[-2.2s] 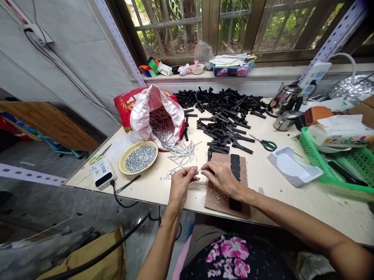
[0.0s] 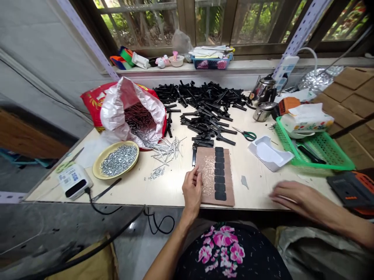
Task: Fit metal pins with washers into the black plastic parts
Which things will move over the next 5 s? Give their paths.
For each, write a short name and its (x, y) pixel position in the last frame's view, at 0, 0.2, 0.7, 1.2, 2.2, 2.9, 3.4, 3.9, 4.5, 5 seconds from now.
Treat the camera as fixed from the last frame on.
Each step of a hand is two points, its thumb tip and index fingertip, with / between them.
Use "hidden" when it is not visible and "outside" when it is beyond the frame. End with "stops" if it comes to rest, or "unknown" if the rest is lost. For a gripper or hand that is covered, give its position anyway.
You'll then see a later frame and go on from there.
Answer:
black plastic part with metal pin: (194, 156) (194, 156) (187, 164) (178, 157) (208, 166) (209, 168) (233, 161) (239, 156) (235, 169) (348, 233)
left hand: (199, 174)/(198, 166) (174, 176)/(173, 169) (135, 181)/(137, 175) (142, 173)/(145, 173) (182, 168)/(183, 168) (186, 170)/(188, 170) (195, 169)/(192, 163) (199, 171)/(196, 161) (198, 170)/(195, 160) (201, 169)/(196, 158)
right hand: (275, 202)/(278, 204) (208, 175)/(214, 177) (189, 165)/(188, 171) (173, 159)/(166, 159) (192, 169)/(192, 170) (194, 169)/(196, 170) (217, 160)/(216, 160) (226, 165)/(225, 168) (224, 171)/(222, 173) (328, 231)/(324, 233)

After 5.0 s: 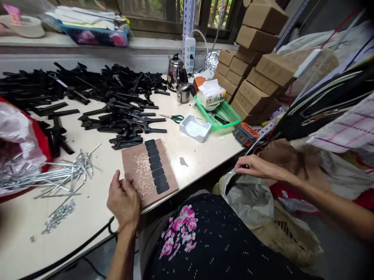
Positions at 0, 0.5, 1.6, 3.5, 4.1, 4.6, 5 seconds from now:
black plastic part with metal pin: (244, 166) (167, 145) (205, 153) hidden hidden hidden hidden
bunch of black plastic parts: hidden hidden hidden hidden (117, 153) (112, 144) (46, 178)
right hand: (237, 171)/(236, 174) (157, 148)/(156, 150) (198, 156)/(196, 158) (117, 192)/(103, 190) (60, 204)/(67, 200) (116, 150)/(113, 146) (85, 153)/(83, 146)

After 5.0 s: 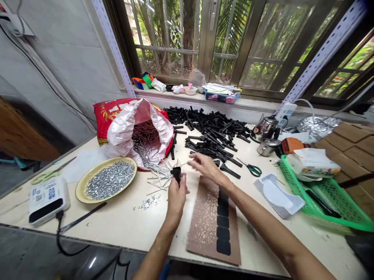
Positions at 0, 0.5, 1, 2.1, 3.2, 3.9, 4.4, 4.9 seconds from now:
bunch of black plastic parts: (176, 174) (179, 187) (179, 196) (196, 184) (175, 201) (131, 236) (124, 229) (143, 225)
thin metal pin: hidden hidden hidden hidden hidden (160, 194) (161, 179) (163, 196)
left hand: (187, 176)/(187, 175) (192, 179)/(192, 180) (190, 183)/(193, 187) (207, 183)/(203, 174) (196, 196)/(193, 182) (158, 224)/(154, 215) (150, 221)/(153, 213) (166, 220)/(164, 210)
right hand: (190, 165)/(190, 158) (202, 163)/(199, 161) (207, 167)/(203, 162) (209, 188)/(204, 183) (208, 182)/(208, 174) (164, 197)/(162, 196) (164, 181)/(160, 169) (167, 191)/(172, 172)

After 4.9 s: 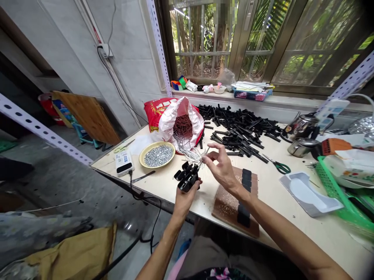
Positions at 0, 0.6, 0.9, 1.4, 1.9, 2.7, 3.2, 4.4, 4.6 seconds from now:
bunch of black plastic parts: (188, 177) (185, 177) (179, 172) (187, 175) (177, 176) (196, 175) (191, 176) (200, 162) (200, 162)
thin metal pin: (202, 160) (193, 165) hidden hidden hidden hidden hidden hidden hidden
left hand: (200, 181)/(198, 177) (197, 179)/(194, 173) (191, 173)/(191, 170) (196, 180)/(194, 174) (190, 178)/(189, 173) (204, 181)/(202, 177) (201, 178)/(198, 176) (211, 168)/(210, 168) (211, 168)/(209, 167)
right hand: (205, 158)/(209, 146) (197, 166)/(193, 162) (193, 176)/(189, 167) (197, 177)/(194, 175) (200, 162)/(198, 165) (207, 155)/(209, 145) (199, 155)/(197, 152) (216, 141)/(215, 134) (211, 147)/(210, 141)

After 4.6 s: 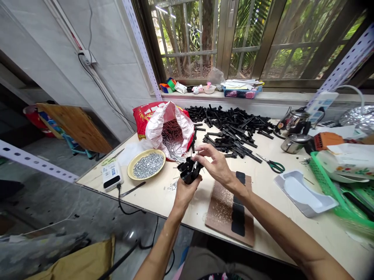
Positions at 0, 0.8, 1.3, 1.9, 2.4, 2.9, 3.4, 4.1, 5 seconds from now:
bunch of black plastic parts: (190, 171) (180, 170) (177, 172) (192, 168) (194, 172) (192, 171) (186, 165) (194, 168) (207, 164)
thin metal pin: hidden hidden (204, 162) (204, 140) (192, 159) (190, 157) hidden hidden hidden
left hand: (200, 177)/(200, 176) (193, 175)/(191, 175) (192, 174)/(190, 174) (198, 175)/(196, 173) (194, 177)/(193, 169) (189, 178)/(190, 169) (190, 172)/(186, 170) (199, 177)/(197, 171) (214, 166)/(209, 165)
right hand: (197, 157)/(195, 151) (204, 166)/(206, 166) (213, 162)/(209, 161) (207, 147)/(203, 129) (197, 154)/(199, 142) (197, 155)/(195, 149) unknown

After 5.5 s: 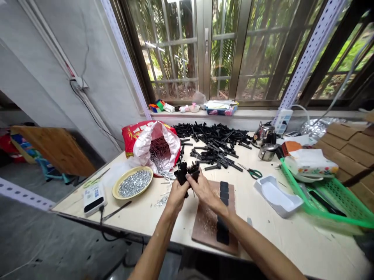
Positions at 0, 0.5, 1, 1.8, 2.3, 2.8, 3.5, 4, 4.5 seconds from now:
bunch of black plastic parts: (185, 174) (182, 175) (172, 167) (174, 178) (167, 177) (171, 180) (172, 184) (178, 189) (187, 179)
small bunch of black plastic parts: hidden (194, 176) (198, 168) (197, 173) (195, 174) (195, 177) (195, 184) stops
right hand: (188, 173)/(187, 171) (188, 179)/(186, 182) (193, 173)/(192, 170) (192, 176)/(194, 173) (189, 176)/(189, 179) unknown

